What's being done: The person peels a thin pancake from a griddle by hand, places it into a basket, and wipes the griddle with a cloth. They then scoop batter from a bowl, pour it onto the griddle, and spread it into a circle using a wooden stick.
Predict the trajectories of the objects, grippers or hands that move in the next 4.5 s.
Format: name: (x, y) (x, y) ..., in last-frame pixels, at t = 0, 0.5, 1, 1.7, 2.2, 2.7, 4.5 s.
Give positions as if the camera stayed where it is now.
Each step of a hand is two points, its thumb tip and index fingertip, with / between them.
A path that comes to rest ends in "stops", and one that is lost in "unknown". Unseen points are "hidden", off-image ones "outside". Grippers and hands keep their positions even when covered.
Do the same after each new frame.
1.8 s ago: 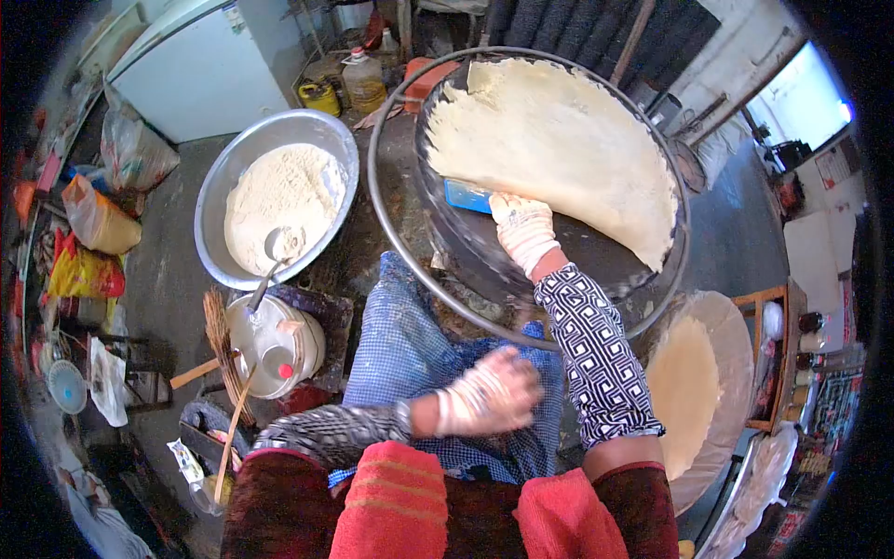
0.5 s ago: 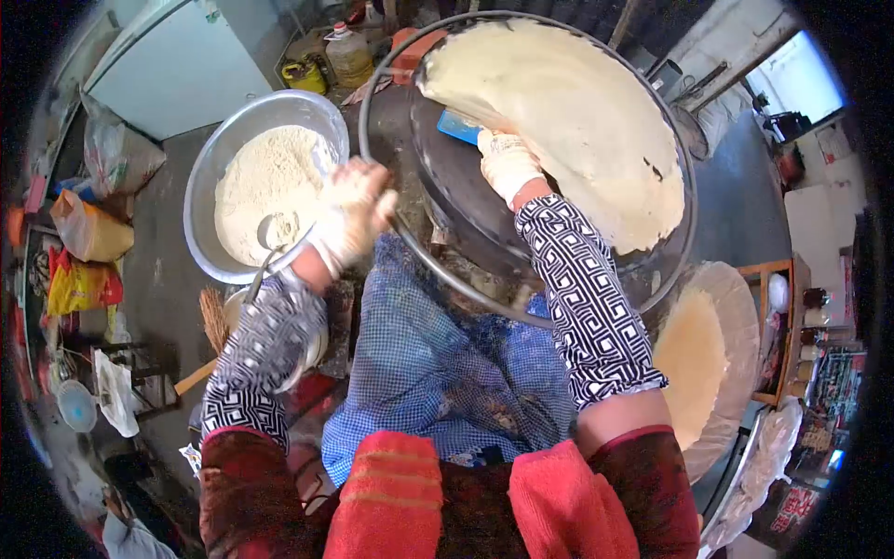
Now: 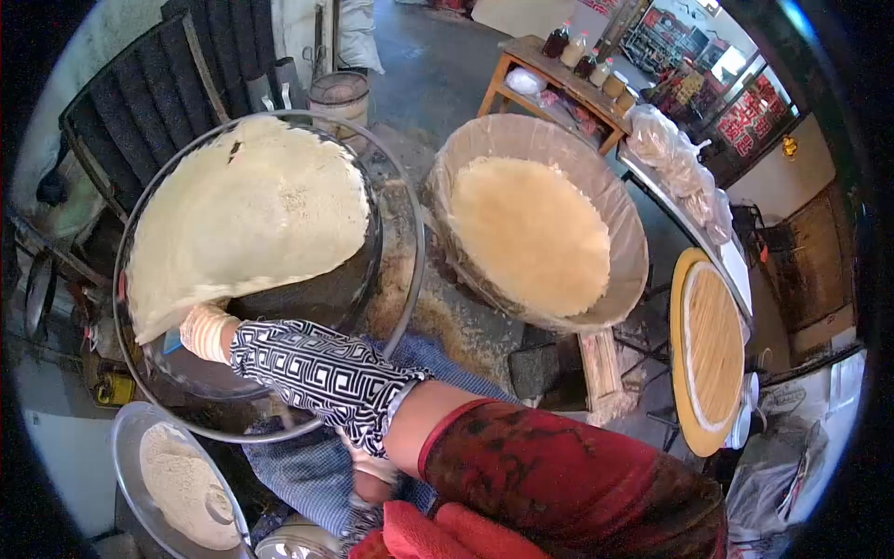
thin pale pancake: (244, 217) (203, 237) (203, 233) (216, 280) (216, 280) (200, 241) (239, 259)
blue scraper: (173, 341) (163, 328) (164, 307) (294, 381) (294, 373) (212, 298) (338, 346)
left hand: (368, 427)/(345, 417) (380, 438)/(368, 431) (379, 437)/(370, 431) (229, 445)/(209, 430) (416, 445)/(393, 426) (405, 450)/(397, 439) (408, 431)/(400, 424)
right hand: (202, 337)/(204, 334) (187, 317)/(188, 312) (187, 295)/(186, 289) (323, 351)/(310, 351) (322, 349)/(307, 341) (234, 278)/(226, 267) (378, 331)/(362, 309)

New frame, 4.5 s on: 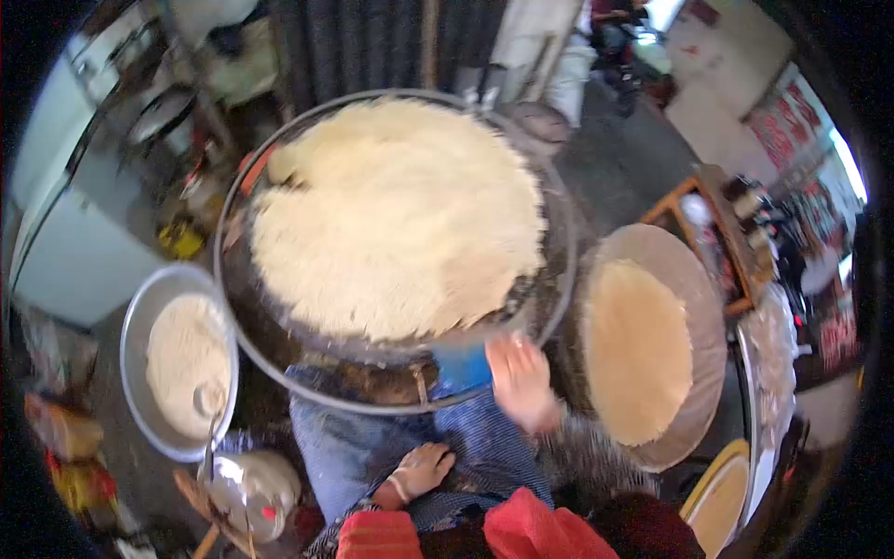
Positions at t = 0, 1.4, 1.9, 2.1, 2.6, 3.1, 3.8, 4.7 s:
thin pale pancake: (398, 217) (398, 217) (398, 217) (398, 217) (398, 217) (387, 213) (389, 240) (559, 297)
blue scraper: (462, 366) (616, 499) stops
round black griddle with metal ring: (398, 235) (417, 238) (389, 256) (379, 263) (381, 263) (386, 252) (386, 252) (379, 234)
left hand: (452, 459)/(447, 448) (473, 425)/(453, 410) (378, 448)/(372, 430) (349, 414)/(339, 390) (298, 353)/(279, 317) (347, 353)/(338, 300) (377, 331)/(362, 288) (365, 408)/(348, 398)
right hand: (500, 372)/(498, 345) (528, 461)/(534, 448) (500, 430)/(501, 419) (477, 413)/(469, 408) (380, 380)/(381, 343) (398, 316)/(403, 304) (494, 381)/(484, 371) (687, 276)/(682, 269)

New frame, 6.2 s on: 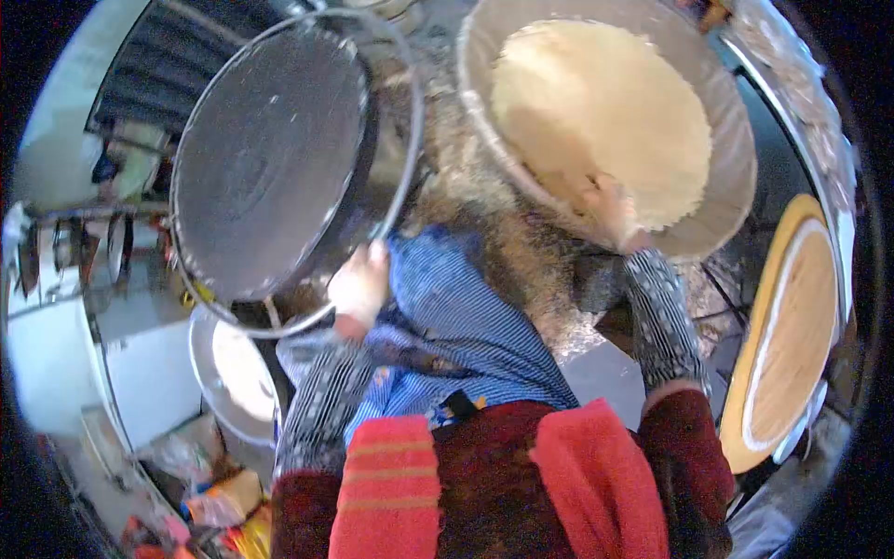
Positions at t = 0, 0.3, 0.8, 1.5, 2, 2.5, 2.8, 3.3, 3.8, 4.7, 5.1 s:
blue scraper: (655, 311) (655, 311) (655, 311) (298, 263) (278, 297) (251, 308) (244, 300) (219, 285) (236, 291) (229, 287) (438, 47)
round black griddle with metal ring: (277, 161) (280, 175) (280, 175) (280, 175) (282, 192) (224, 242) (224, 242) (224, 242) (256, 184) (278, 174) (278, 174)
left hand: (379, 246)/(366, 262) (551, 268)/(545, 236) (494, 353)/(490, 343) (233, 373)/(238, 362) (212, 310)/(228, 303) (391, 366)/(410, 365) (381, 326)/(399, 325) (366, 335)/(379, 331) (223, 328)/(227, 312) (383, 323)/(397, 318) (385, 320)/(396, 317)
right hand: (584, 192)/(587, 191) (557, 316)/(562, 306) (630, 323)/(664, 304) (292, 245)/(289, 245) (271, 287)/(269, 290) (243, 294)/(240, 298) (233, 287)/(232, 289) (212, 273)/(212, 274) (224, 277)/(223, 278) (234, 289)/(232, 277) (434, 80)/(448, 75)

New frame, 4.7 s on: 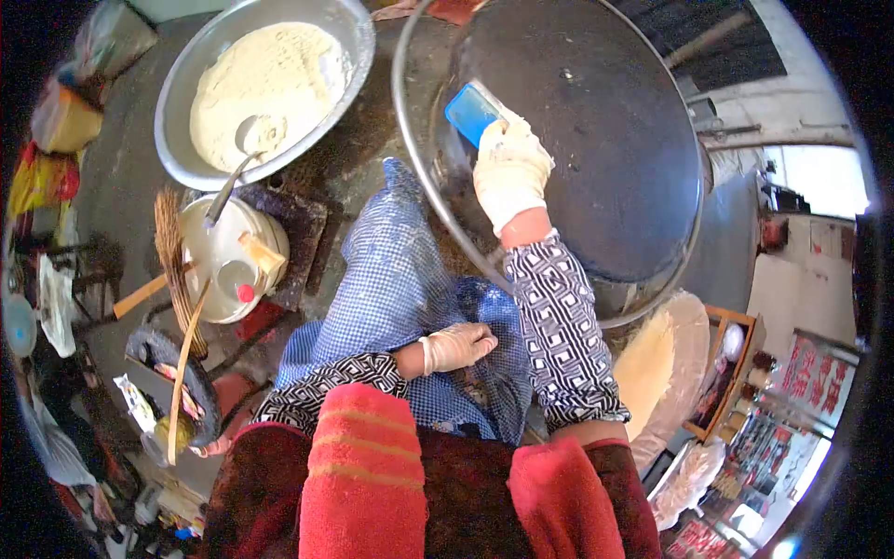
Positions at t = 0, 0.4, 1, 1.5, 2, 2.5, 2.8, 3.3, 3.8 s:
blue scraper: (475, 113) (685, 322) (522, 469) (512, 474) stops
round black griddle with metal ring: (573, 140) (573, 140) (573, 140) (571, 156) (603, 241) (614, 270) stops
dark grey wiping cloth: hidden hidden (495, 413) (495, 413) (495, 413) (477, 404) (475, 400) (499, 402) (533, 405)
left hand: (495, 345)/(488, 343) (490, 339)/(483, 337) (498, 391)/(519, 377) (469, 257)/(471, 237) (572, 336)/(587, 321) (399, 307)/(418, 286) (331, 324)/(337, 297) (303, 336)/(298, 320) (272, 320)/(285, 296)
right hand: (495, 141)/(503, 129) (672, 332)/(671, 334) (512, 475)/(524, 482) (486, 401)/(489, 397) (467, 385)/(469, 383) (490, 385)/(494, 383) (483, 384)/(487, 384) (469, 385)/(472, 385) (519, 406)/(524, 404)

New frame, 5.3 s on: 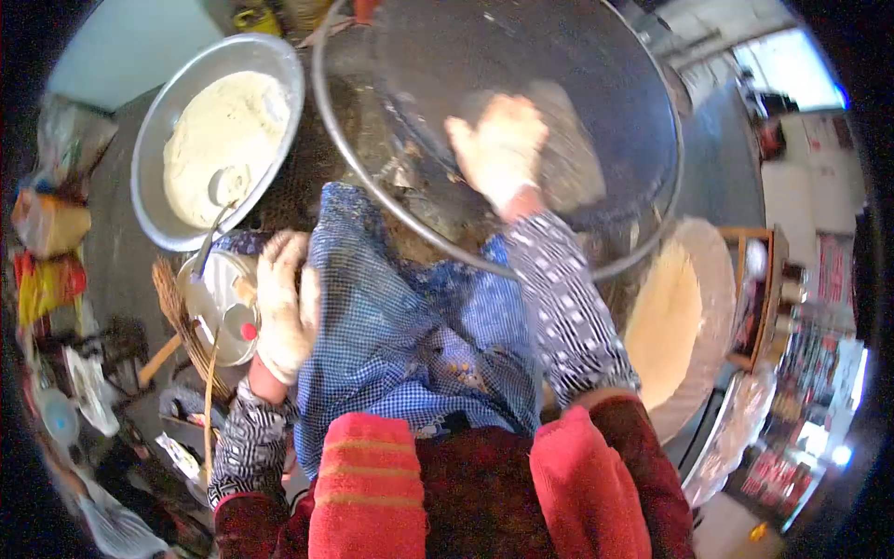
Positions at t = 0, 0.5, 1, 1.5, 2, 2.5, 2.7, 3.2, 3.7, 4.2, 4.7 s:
round black griddle with metal ring: (524, 98) (527, 102) (513, 92) (513, 92) (522, 90) (521, 89) (521, 89) (521, 89) (520, 98) (550, 95) (541, 80)
dark grey wiping cloth: (548, 144) (619, 153) (473, 172) (482, 112) (614, 100) (502, 141) (584, 168) (469, 46) (589, 55) (600, 149) (639, 159)
left hand: (315, 270)/(305, 237) (367, 204)/(368, 182) (554, 335)/(563, 327) (288, 259)/(282, 229) (330, 168)/(348, 136) (545, 316)/(545, 298) (516, 359)/(532, 333) (315, 217)/(319, 193) (325, 140)/(338, 97) (528, 297)/(513, 279) (378, 305)/(372, 254)
right hand: (458, 127)/(503, 101) (604, 150)/(631, 142) (463, 154)/(488, 112) (437, 121)/(459, 101) (591, 85)/(609, 88) (444, 142)/(469, 101) (548, 157)/(578, 131) (421, 57)/(444, 43) (566, 38)/(588, 38) (558, 128)/(585, 114) (638, 147)/(662, 152)

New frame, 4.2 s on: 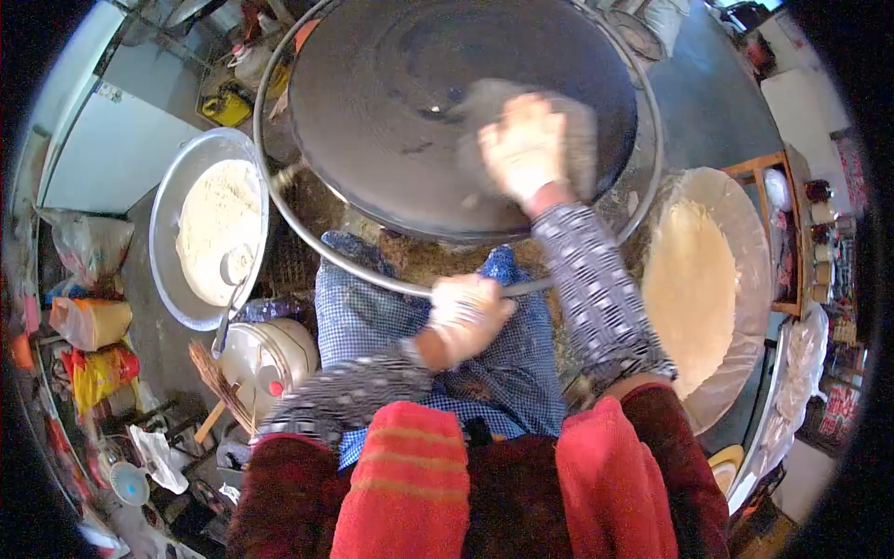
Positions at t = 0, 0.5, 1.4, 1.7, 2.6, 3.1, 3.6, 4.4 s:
round black griddle with metal ring: (461, 105) (422, 103) (422, 103) (455, 120) (475, 98) stops
dark grey wiping cloth: (525, 143) (603, 128) (513, 49) (597, 121) (540, 350) hidden hidden hidden
flat wooden spreading stick: (211, 401) (211, 401) (211, 401) (211, 401) (211, 401) (211, 401) (211, 401) (239, 413)
left hand: (507, 313)/(490, 298) (367, 350)/(350, 307) (283, 209)/(273, 169) (326, 243)/(314, 239) (520, 401)/(528, 369) (537, 484)/(553, 471) (435, 524)/(439, 504) (325, 451)/(318, 434)
right hand: (490, 132)/(517, 104) (599, 114)/(630, 110) (501, 26)/(527, 18) (594, 108)/(621, 94) (525, 404)/(558, 359) (571, 434)/(586, 427) (448, 429)/(439, 424) (262, 386)/(269, 376)

